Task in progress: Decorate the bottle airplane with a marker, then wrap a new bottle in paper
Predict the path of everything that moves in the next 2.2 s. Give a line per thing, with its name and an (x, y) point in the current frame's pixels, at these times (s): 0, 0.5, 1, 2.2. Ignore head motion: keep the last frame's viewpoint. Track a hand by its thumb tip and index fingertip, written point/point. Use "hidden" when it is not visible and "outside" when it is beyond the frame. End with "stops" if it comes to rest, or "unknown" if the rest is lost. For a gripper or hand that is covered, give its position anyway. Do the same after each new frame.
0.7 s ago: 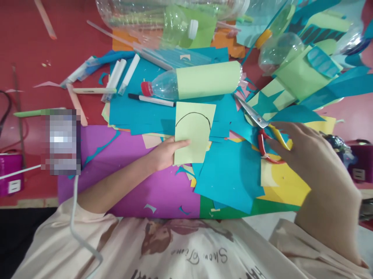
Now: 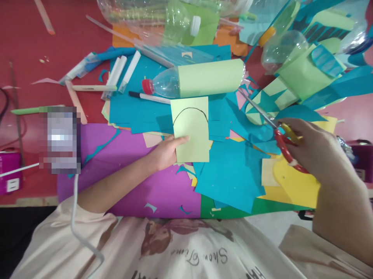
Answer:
light green paper with drawn arc: (191, 129) (189, 131) (188, 133) (191, 138)
scissors with red and yellow handles: (277, 130) (260, 147) (236, 170) (234, 166)
left hand: (191, 136)/(196, 131) (190, 137)/(192, 136) (188, 135)/(194, 135) (188, 141)/(194, 144)

